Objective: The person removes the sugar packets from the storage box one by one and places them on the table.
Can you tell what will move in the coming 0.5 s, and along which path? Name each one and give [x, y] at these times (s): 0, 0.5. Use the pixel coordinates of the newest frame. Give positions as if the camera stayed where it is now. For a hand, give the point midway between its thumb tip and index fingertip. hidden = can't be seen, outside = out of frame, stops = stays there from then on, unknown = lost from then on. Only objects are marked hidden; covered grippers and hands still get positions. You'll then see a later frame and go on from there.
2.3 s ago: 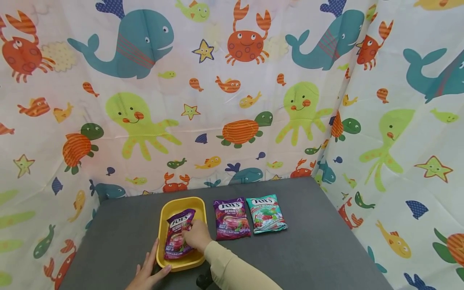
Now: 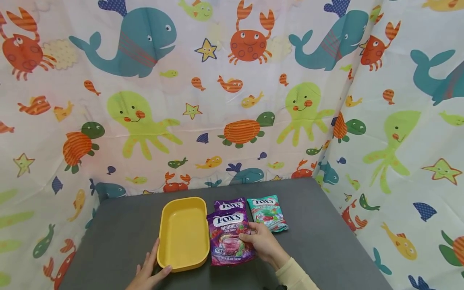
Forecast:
purple Fox's Berries candy packet: [231, 237] [235, 250]
right hand: [240, 227] [244, 241]

